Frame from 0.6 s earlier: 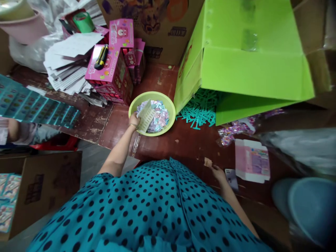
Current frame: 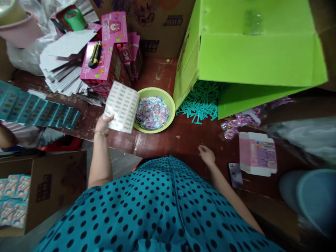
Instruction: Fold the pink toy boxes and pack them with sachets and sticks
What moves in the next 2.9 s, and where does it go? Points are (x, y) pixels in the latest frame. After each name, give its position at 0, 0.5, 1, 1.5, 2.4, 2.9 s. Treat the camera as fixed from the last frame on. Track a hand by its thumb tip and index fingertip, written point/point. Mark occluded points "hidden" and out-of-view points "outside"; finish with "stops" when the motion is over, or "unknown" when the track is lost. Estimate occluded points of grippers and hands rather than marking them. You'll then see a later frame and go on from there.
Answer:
white label sticker sheets: (122, 107) (135, 134) (140, 131) (141, 133) (145, 126) (145, 125)
small white picture cards: hidden (156, 114) (158, 108) (178, 137) (191, 144) (193, 145)
left hand: (115, 117)/(112, 112) (129, 140)/(127, 136) (133, 138)/(134, 137) (137, 138)/(138, 137) (139, 129)/(138, 127) (139, 127)/(140, 126)
right hand: (199, 147)/(197, 145) (157, 118)/(155, 110) (158, 110)/(159, 108) (183, 140)/(177, 135) (193, 146)/(197, 144) (198, 151)/(204, 146)

